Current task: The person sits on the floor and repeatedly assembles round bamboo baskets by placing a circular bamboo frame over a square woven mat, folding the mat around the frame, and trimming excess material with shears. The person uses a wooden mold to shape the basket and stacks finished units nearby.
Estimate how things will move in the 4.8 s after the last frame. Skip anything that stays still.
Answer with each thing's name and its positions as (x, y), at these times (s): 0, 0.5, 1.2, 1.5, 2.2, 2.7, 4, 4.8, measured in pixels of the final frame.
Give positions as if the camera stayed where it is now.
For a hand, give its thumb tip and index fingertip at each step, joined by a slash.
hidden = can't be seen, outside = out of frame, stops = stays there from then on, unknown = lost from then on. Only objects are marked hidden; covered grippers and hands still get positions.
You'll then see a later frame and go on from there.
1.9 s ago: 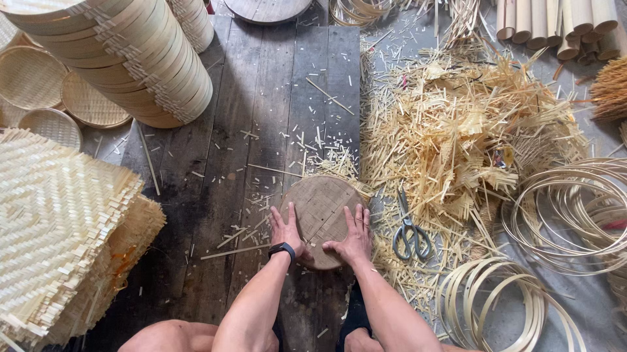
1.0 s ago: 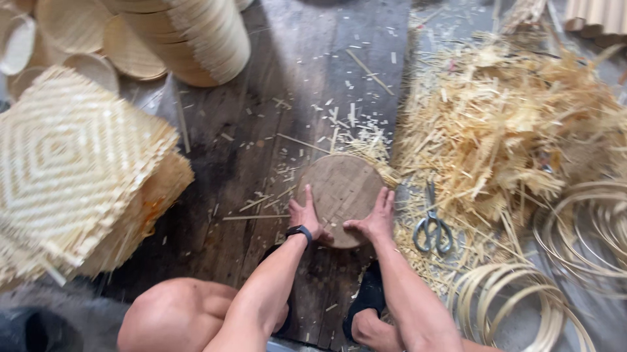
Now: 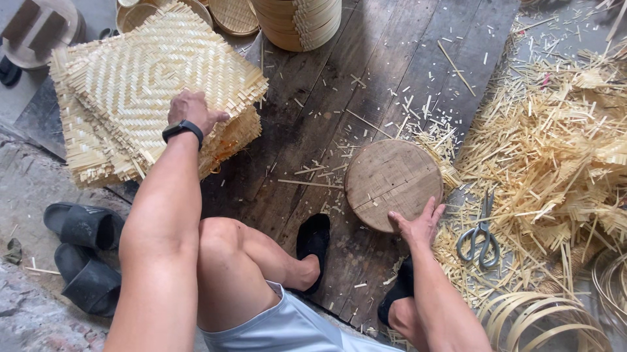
round wooden mold: (394, 185) (382, 181) (382, 181) (382, 181) (382, 181) (382, 181) hidden hidden
woven bamboo mat: (165, 80) (177, 50) (384, 196) (376, 195) (379, 192) (399, 201) (374, 188) (373, 188)
bamboo hoop: hidden hidden hidden hidden hidden hidden outside (536, 344)
left hand: (228, 116)/(204, 105) (215, 47)/(216, 57) (365, 235)/(363, 229) (334, 185)/(325, 182) (336, 184)/(325, 179) (376, 219)/(377, 219) (366, 231)/(371, 197) (366, 231)/(371, 197)
right hand: (391, 214)/(437, 197) (425, 205)/(443, 202) (411, 228)/(419, 227) (407, 220)/(417, 221) (364, 216)/(382, 194) (363, 219)/(379, 197) (518, 340)/outside (489, 320)/(511, 322)

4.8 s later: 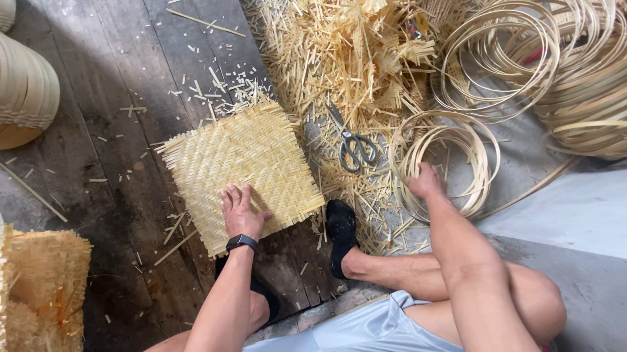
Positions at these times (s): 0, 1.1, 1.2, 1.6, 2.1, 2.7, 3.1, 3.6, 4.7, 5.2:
bamboo hoop: (446, 164) (303, 171) (287, 167) (282, 171) (296, 194) (311, 189) (303, 186) (260, 163) (237, 180) (240, 179)
left hand: (271, 214)/(247, 184) (242, 158)/(249, 147) (203, 154)/(216, 150) (198, 170)/(215, 168) (235, 175)/(245, 194) (237, 170)/(249, 191) (228, 171)/(239, 191) (177, 177)/(194, 186) (184, 208)/(176, 203) (192, 209)/(183, 209)
right hand: (409, 178)/(423, 163) (306, 122)/(296, 118) (313, 98)/(300, 86) (333, 117)/(328, 99) (271, 158)/(308, 138) (295, 134)/(331, 135) (316, 124)/(339, 135) (331, 120)/(319, 121) (286, 162)/(283, 150) (288, 162)/(288, 153)

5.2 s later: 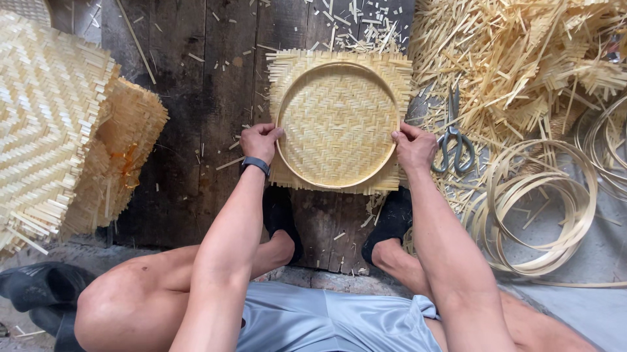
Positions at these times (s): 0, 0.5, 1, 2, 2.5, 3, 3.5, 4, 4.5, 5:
woven bamboo mat: (338, 122) (338, 122) (338, 122) (345, 122) (343, 130) (341, 140) (340, 140) (338, 138) (339, 144) (336, 139)
bamboo hoop: (338, 125) (340, 122) (341, 124) (346, 121) (344, 127) (343, 136) (341, 136) (339, 133) (339, 140) (335, 139)
left hand: (280, 130)/(272, 126) (283, 127)/(276, 125) (284, 128)/(279, 127) (334, 65)/(337, 61) (335, 66)/(332, 74) (335, 72)/(329, 83) (334, 74)/(328, 84) (331, 74)/(315, 70) (287, 106)/(293, 124) (286, 104)/(290, 118)
right hand: (395, 132)/(400, 123) (399, 127)/(404, 121) (397, 131)/(399, 124) (318, 184)/(321, 146) (354, 68)/(352, 72) (381, 85)/(382, 108) (389, 86)/(390, 112) (355, 57)/(353, 61) (301, 84)/(324, 94) (344, 66)/(357, 56)

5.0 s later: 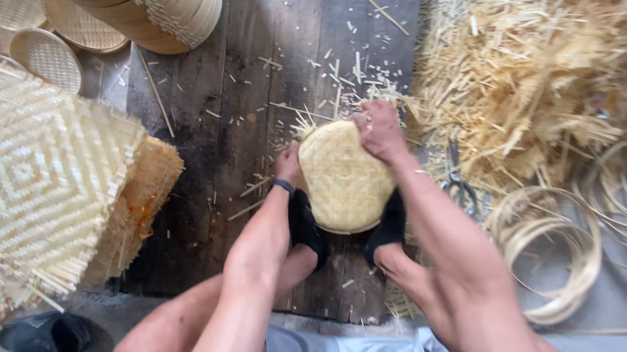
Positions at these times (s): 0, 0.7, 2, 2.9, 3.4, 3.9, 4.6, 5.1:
round wooden mold: hidden hidden (369, 180) (364, 183) (358, 184) (359, 183) (357, 183) (352, 183)
woven bamboo mat: (343, 176) (347, 176) (368, 180) (363, 182) (357, 182) (358, 182) (356, 183) (351, 184)
bamboo hoop: (343, 178) (347, 178) (369, 180) (364, 183) (358, 184) (359, 183) (357, 183) (352, 183)
gray metal shears: (456, 186) (456, 186) (456, 186) (461, 198) (436, 203) (419, 188) (410, 177) (415, 181)
left hand: (295, 143)/(299, 155) (288, 152)/(290, 163) (350, 190)/(325, 161) (390, 203)/(382, 165) (381, 206)/(383, 167) (376, 210)/(387, 174) (364, 213)/(386, 187) (377, 205)/(361, 173)
right hand: (351, 117)/(362, 106) (402, 180)/(409, 176) (385, 182)/(398, 154) (443, 206)/(441, 214) (423, 210)/(430, 215) (435, 196)/(439, 199) (420, 179)/(431, 183) (425, 186)/(439, 192)

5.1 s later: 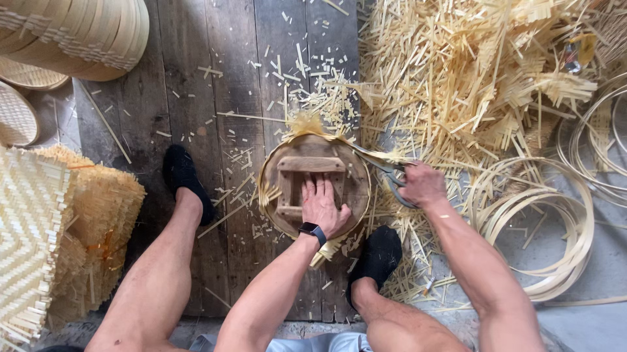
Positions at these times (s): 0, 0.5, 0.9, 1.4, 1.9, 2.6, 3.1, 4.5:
gray metal shears: (388, 172) (390, 170) (394, 168) (382, 164) (369, 157) (378, 161) (380, 163) (372, 172)
left hand: (344, 206)/(324, 175) (339, 221)/(330, 182) (327, 226)/(335, 186) (315, 225)/(335, 195) (354, 198)/(322, 166) (331, 217)/(330, 176) (319, 223)/(335, 185) (342, 221)/(326, 183)
right hand: (398, 176)/(415, 180) (395, 181)/(416, 183) (404, 171)/(408, 171) (387, 168)/(403, 156) (382, 169)/(399, 155) (392, 165)/(400, 163) (391, 163)/(400, 162) (378, 186)/(398, 182)

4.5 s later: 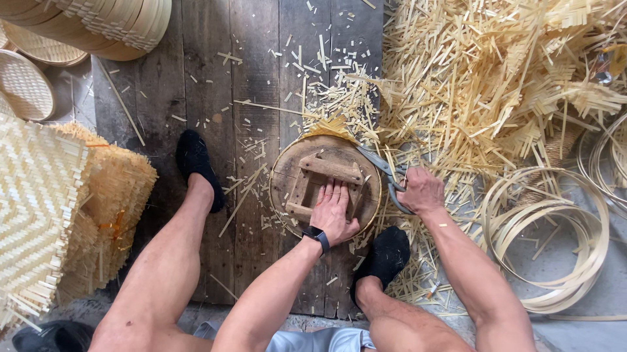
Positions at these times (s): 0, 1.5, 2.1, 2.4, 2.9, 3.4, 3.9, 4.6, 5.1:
gray metal shears: (388, 173) (394, 164) (442, 158) (444, 164) stops
left hand: (354, 221)/(342, 181) (317, 237)/(344, 207) (344, 201)/(343, 202) (365, 148)/(361, 142) (365, 151)/(360, 143) (304, 152)/(298, 150) (276, 191)/(276, 192) (311, 228)/(306, 227) (306, 220)/(291, 215)
right hand: (393, 187)/(413, 185) (403, 174)/(419, 165) (435, 174)/(463, 168) (383, 195)/(387, 191) (378, 194)/(381, 192) (378, 205)/(380, 204) (373, 209)/(375, 208) (382, 207)/(383, 207) (339, 204)/(352, 175)

